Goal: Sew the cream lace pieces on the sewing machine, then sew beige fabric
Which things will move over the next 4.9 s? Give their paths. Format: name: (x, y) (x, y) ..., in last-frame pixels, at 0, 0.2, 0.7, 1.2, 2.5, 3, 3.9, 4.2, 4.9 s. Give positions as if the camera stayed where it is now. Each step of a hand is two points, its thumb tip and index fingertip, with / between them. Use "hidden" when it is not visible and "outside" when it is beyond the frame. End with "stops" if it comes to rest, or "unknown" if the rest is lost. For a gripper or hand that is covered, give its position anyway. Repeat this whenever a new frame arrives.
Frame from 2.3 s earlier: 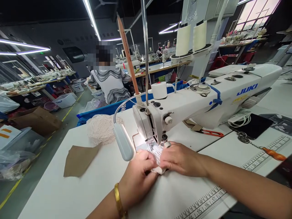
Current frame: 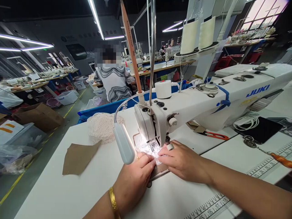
cream lace piece: (151, 151) (151, 151) (147, 147) (148, 152) (156, 159) (152, 154) (145, 143) (145, 145) (147, 189)
left hand: (148, 165)/(157, 166) (148, 164)/(157, 165) (148, 155)/(153, 157) (151, 160)/(144, 166) (154, 171)/(163, 173) (151, 169)/(160, 175) (146, 155)/(152, 153) (148, 162)/(148, 151) (140, 158)/(138, 166)
right hand: (168, 161)/(164, 166) (169, 160)/(166, 165) (165, 155)/(160, 157) (165, 153)/(158, 155) (168, 163)/(162, 168) (168, 163)/(164, 169) (167, 154)/(155, 151) (164, 159)/(151, 159) (172, 203)/(174, 209)

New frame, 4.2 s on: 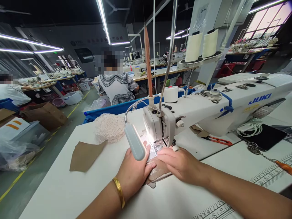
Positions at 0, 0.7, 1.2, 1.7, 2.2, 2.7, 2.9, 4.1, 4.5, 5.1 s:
cream lace piece: (150, 146) (152, 188) (165, 185) (168, 186) (169, 189) (188, 195) (181, 183) (177, 176) (178, 178) (176, 179)
beige cut-out pattern piece: (85, 156) (85, 156) (85, 156) (85, 156) (85, 156) (85, 156) (85, 156) (85, 156) (60, 156) (40, 156)
left hand: (152, 163)/(152, 152) (145, 158)/(143, 165) (163, 168)/(160, 159) (155, 161)/(163, 159) (155, 161)/(161, 165) (165, 169)/(161, 178) (159, 162)/(162, 167) (155, 158)/(161, 160) (80, 127)/(64, 122) (81, 150)/(72, 148)
right hand: (168, 161)/(156, 160) (177, 203)/(179, 209) (165, 161)/(166, 165) (165, 161)/(167, 166) (167, 164)/(163, 164) (170, 164)/(171, 168) (163, 156)/(163, 159) (169, 155)/(163, 157) (169, 155)/(161, 161) (168, 156)/(159, 157)

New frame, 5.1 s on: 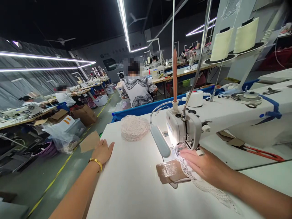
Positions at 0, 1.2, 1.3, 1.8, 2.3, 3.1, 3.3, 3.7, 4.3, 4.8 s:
cream lace piece: (201, 182) (205, 182) (196, 175) (191, 169) (187, 163) (185, 159) (184, 159) (182, 155) (174, 150) (180, 155)
beige cut-out pattern piece: (90, 142) (147, 154) stops
left hand: (113, 141)/(107, 139) (180, 164)/(184, 165) (180, 165)/(187, 164) (180, 165)/(186, 166) (177, 162)/(185, 164) (178, 160)/(184, 162) (177, 159)/(183, 160) (176, 157)/(181, 156) (178, 160)/(171, 164) (175, 158)/(177, 163)
right hand: (191, 158)/(181, 158) (191, 167)/(192, 168) (190, 177)/(193, 170) (190, 169)/(191, 167) (193, 166)/(189, 168) (191, 162)/(190, 165) (190, 160)/(189, 163) (190, 157)/(186, 157) (193, 156)/(187, 158) (194, 162)/(192, 168)

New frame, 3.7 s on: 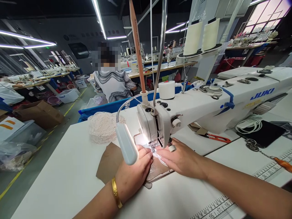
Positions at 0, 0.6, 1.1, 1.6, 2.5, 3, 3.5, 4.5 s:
cream lace piece: (156, 155) (148, 151) (153, 156) (155, 156) (149, 149) (146, 144) (143, 149) (110, 218)
left hand: (149, 158)/(155, 156) (151, 161)/(144, 167) (148, 160)/(150, 165) (151, 164)/(157, 167) (150, 163)/(157, 164) (150, 154)/(154, 156) (142, 144)/(138, 150) (109, 190)/(113, 184)
right hand: (163, 155)/(160, 156) (165, 155)/(160, 157) (166, 160)/(165, 166) (169, 159)/(168, 164) (169, 158)/(164, 162) (164, 153)/(156, 153) (165, 156)/(156, 158) (125, 208)/(137, 197)

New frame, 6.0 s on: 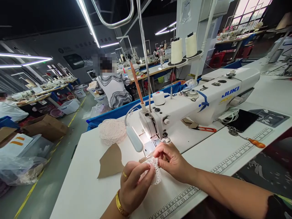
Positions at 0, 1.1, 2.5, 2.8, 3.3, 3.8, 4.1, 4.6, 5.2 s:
cream lace piece: (154, 170) (154, 170) (131, 186) (100, 158) (110, 134) hidden hidden hidden hidden
stack of cream lace pieces: (112, 131) (112, 131) (112, 131) (112, 131) (112, 131) (113, 136) (118, 148) (127, 175) (125, 174)
beige cut-out pattern piece: (110, 162) (110, 162) (110, 162) (110, 162) (110, 162) (106, 168) (139, 178) (185, 152) (189, 154)
left hand: (148, 167)/(155, 169) (148, 167)/(154, 169) (124, 165)/(125, 167) (92, 138)/(95, 141) (104, 121)/(103, 121) (112, 129)/(111, 129) (115, 141)/(114, 145) (113, 158)/(109, 156) (119, 149)/(114, 152)
right hand: (154, 160)/(155, 160) (156, 161)/(156, 161) (132, 173)/(139, 168) (111, 148)/(120, 150) (115, 121)/(116, 122) (105, 171)/(104, 165) (146, 204)/(142, 206) (184, 186)/(173, 178) (143, 169)/(140, 163)

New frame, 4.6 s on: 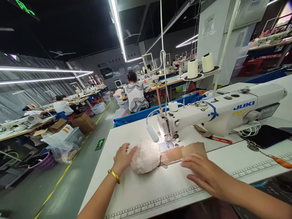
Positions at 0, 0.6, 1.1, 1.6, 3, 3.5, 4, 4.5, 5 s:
stack of cream lace pieces: (146, 157) (145, 155) (152, 155) (153, 158) (149, 159) (149, 158) (149, 158) (147, 158) (146, 158)
small black thread snips: (201, 128) (201, 128) (214, 135) (205, 148) (165, 166) (164, 172) (165, 168) (159, 169) (155, 170)
left hand: (135, 146)/(131, 145) (140, 141)/(135, 143) (146, 140)/(143, 143) (151, 146)/(153, 143) stops
right hand: (189, 175)/(180, 167) (157, 159)/(155, 154) (216, 141)/(213, 140) (208, 150)/(204, 150) (166, 163)/(169, 165) (167, 165)/(171, 171) (166, 163)/(169, 166) (159, 167)/(165, 169) (153, 167)/(161, 170)

